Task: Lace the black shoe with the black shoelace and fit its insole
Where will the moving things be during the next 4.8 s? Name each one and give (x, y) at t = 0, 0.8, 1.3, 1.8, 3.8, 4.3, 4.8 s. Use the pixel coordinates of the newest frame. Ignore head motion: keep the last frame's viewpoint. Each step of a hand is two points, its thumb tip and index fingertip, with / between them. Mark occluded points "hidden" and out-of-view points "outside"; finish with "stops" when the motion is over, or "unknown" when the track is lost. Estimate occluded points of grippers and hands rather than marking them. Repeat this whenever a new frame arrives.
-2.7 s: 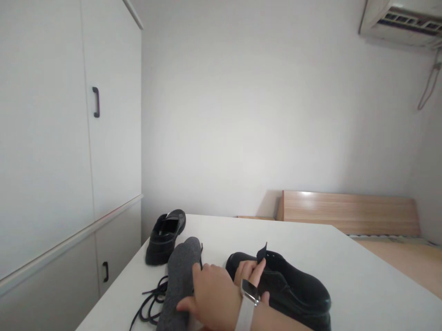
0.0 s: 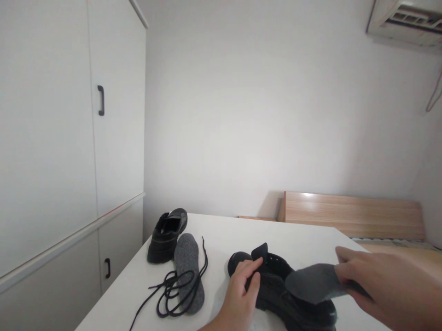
black leather shoe: (282, 292) (277, 293) (275, 293) (275, 294) hidden (263, 282) (271, 278)
black shoelace: (198, 278) (198, 278) (198, 278) (198, 278) (205, 246) (214, 275) (263, 261)
left hand: (259, 272)/(264, 259) (260, 275)/(266, 260) (260, 278)/(267, 260) (259, 279)/(267, 259) (208, 259)/(207, 256) (226, 235)/(225, 242) (265, 263)/(255, 269)
right hand: (358, 284)/(348, 298) (292, 286)/(280, 294) (295, 284)/(283, 291) unknown

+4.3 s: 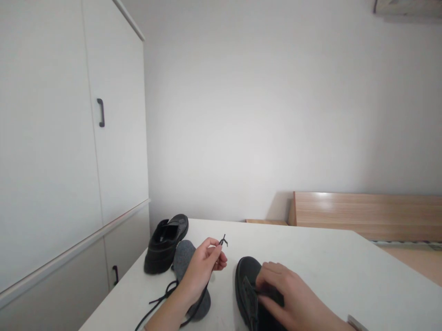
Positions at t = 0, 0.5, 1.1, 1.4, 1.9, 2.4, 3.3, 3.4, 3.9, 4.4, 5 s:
black leather shoe: (259, 303) (268, 298) stops
black shoelace: (204, 292) (258, 277) (229, 294) (227, 289) (224, 247) (212, 251) (233, 262) (232, 261) (223, 260) (235, 266) (215, 259)
left hand: (223, 244)/(222, 251) (262, 280)/(253, 285) (242, 254)/(240, 258) (227, 241)/(226, 244) (136, 216)/(141, 217) (136, 223)/(135, 224) (217, 253)/(219, 262) (215, 246)/(219, 252) (213, 244)/(216, 247) (223, 252)/(228, 260) (241, 265)/(243, 280)
right hand: (266, 292)/(260, 292) (253, 281)/(253, 282) (248, 318)/(243, 280) (253, 293)/(245, 294) (310, 237)/(307, 230) (363, 257)/(371, 251) (263, 248)/(259, 250) (249, 242)/(246, 244) (221, 247)/(221, 244) (278, 244)/(281, 249) (270, 271)/(274, 278)

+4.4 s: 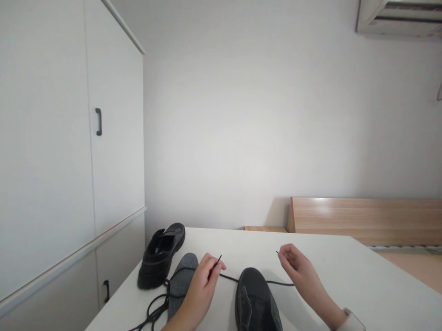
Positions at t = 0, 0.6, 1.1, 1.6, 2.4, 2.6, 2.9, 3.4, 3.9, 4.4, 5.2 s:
black shoelace: (231, 279) (208, 272) (202, 271) (211, 272) (211, 272) (210, 271) (212, 272) (207, 271) stops
left hand: (220, 263)/(225, 271) (238, 277)/(241, 292) (227, 273)/(231, 280) (231, 300)/(236, 309) (231, 304)/(233, 314) (233, 303)/(234, 310) (236, 304)/(234, 314) (236, 311)/(231, 316) (237, 305)/(234, 309) (238, 310)/(236, 313) (240, 310)/(240, 315)
right hand: (275, 253)/(278, 258) (268, 281)/(272, 289) (267, 296)/(269, 303) (269, 297)/(274, 306) (270, 306)/(278, 316) (270, 308)/(274, 315) (271, 308)/(276, 317) (272, 311)/(279, 319) stops

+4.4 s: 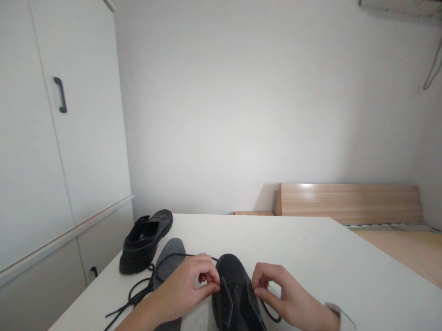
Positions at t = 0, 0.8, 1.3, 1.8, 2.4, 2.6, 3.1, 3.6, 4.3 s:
black leather shoe: (235, 298) (235, 298) (235, 298) (235, 298) (235, 298) (235, 298) (233, 295) (228, 297) (226, 303)
black shoelace: (189, 255) (188, 255) (185, 255) (185, 255) (188, 255) (189, 255) (188, 254) (183, 257) (176, 260)
left hand: (220, 289)/(218, 292) (222, 290)/(221, 294) (220, 288)/(217, 290) (219, 288)/(217, 289) (211, 289)/(226, 279) (217, 288)/(227, 280) (215, 289)/(228, 283) (209, 290)/(225, 284) (211, 292)/(220, 276)
right hand: (253, 290)/(259, 298) (253, 290)/(258, 296) (252, 288)/(258, 296) (253, 289)/(259, 297) (256, 294)/(261, 298) (255, 291)/(260, 298) (251, 290)/(246, 291) (250, 291)/(240, 294) (231, 278)/(221, 286)

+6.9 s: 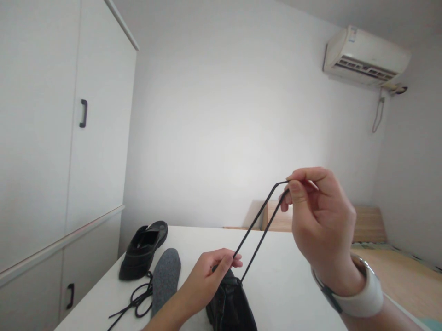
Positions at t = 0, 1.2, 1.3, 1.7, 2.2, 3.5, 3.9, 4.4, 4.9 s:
black shoelace: (253, 237) (260, 251) (263, 249) (261, 245) (249, 268) (228, 284) (231, 285) (221, 277) (223, 274)
left hand: (233, 252)/(242, 262) (273, 191)/(266, 212) (277, 196)/(270, 216) (273, 192)/(270, 209) (218, 187)/(222, 199) (210, 268)/(212, 273) (213, 298)/(216, 301) (212, 278)/(208, 284) (206, 284)/(211, 289)
right hand: (288, 184)/(287, 186) (273, 182)/(271, 183) (274, 179)/(273, 181) (273, 193)/(265, 183) (315, 196)/(311, 203) (255, 285)/(253, 292) (244, 285)/(246, 294) (233, 274)/(234, 278) (242, 285)/(243, 293)

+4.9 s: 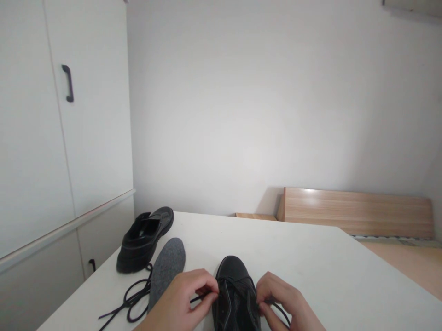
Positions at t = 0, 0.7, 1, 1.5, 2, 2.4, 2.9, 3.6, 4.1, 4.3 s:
black leather shoe: (235, 299) (235, 299) (235, 299) (236, 300) (239, 302) (235, 311) (232, 320) hidden hidden hidden
black shoelace: (235, 283) (234, 283) (234, 284) (235, 285) (237, 288) hidden hidden outside (276, 326) (271, 328)
left hand: (212, 294)/(217, 302) (208, 301)/(216, 308) (211, 301)/(217, 310) (218, 297)/(224, 302) (215, 315)/(231, 311) (222, 304)/(228, 314) (243, 288)/(247, 303) (270, 232)/(273, 237) (278, 231)/(287, 235) (285, 249)/(290, 247)
right hand: (260, 304)/(263, 316) (260, 303)/(258, 315) (260, 305)/(255, 315) (256, 305)/(246, 309) (257, 330)/(237, 304) (259, 311)/(239, 303) (246, 317)/(239, 314) unknown

